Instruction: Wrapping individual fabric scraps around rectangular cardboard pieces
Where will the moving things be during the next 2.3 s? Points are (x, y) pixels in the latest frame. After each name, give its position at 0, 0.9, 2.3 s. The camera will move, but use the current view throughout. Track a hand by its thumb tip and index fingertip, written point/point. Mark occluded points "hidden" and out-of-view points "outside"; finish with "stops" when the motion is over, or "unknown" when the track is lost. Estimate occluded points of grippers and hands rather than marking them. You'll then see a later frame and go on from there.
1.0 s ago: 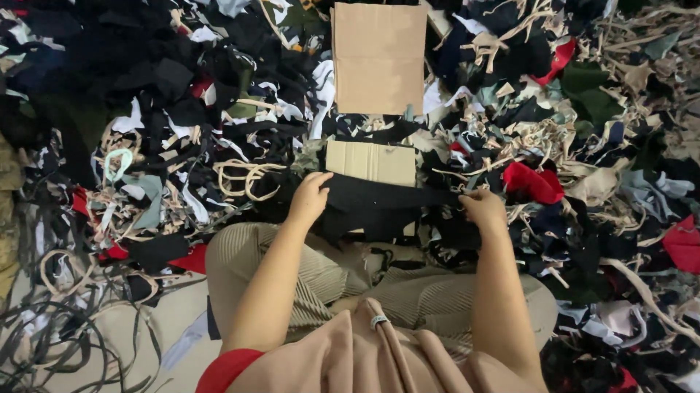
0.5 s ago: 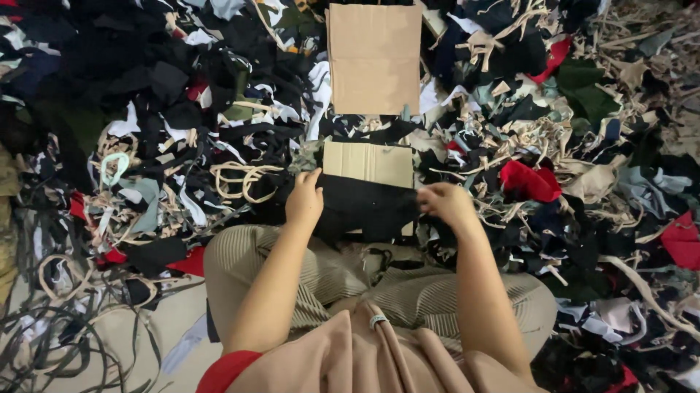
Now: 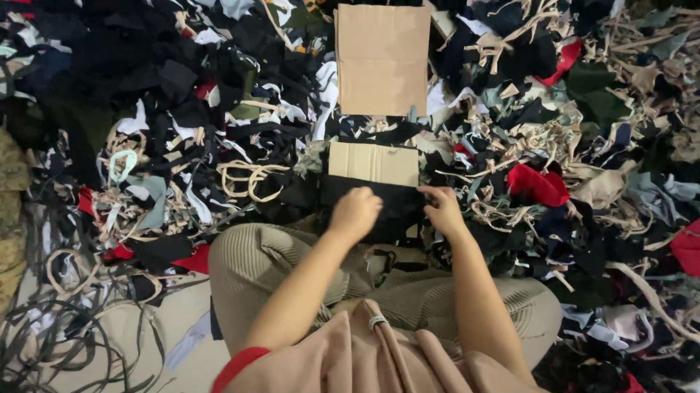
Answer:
black fabric scrap: (385, 210) (366, 203) (369, 220)
red fabric scrap: (537, 186) (537, 186) (404, 203)
left hand: (379, 208)/(377, 205) (418, 195)/(419, 187) (400, 184)/(394, 171)
right hand: (427, 207)/(420, 187) (425, 193)/(426, 182) (423, 216)/(420, 205)

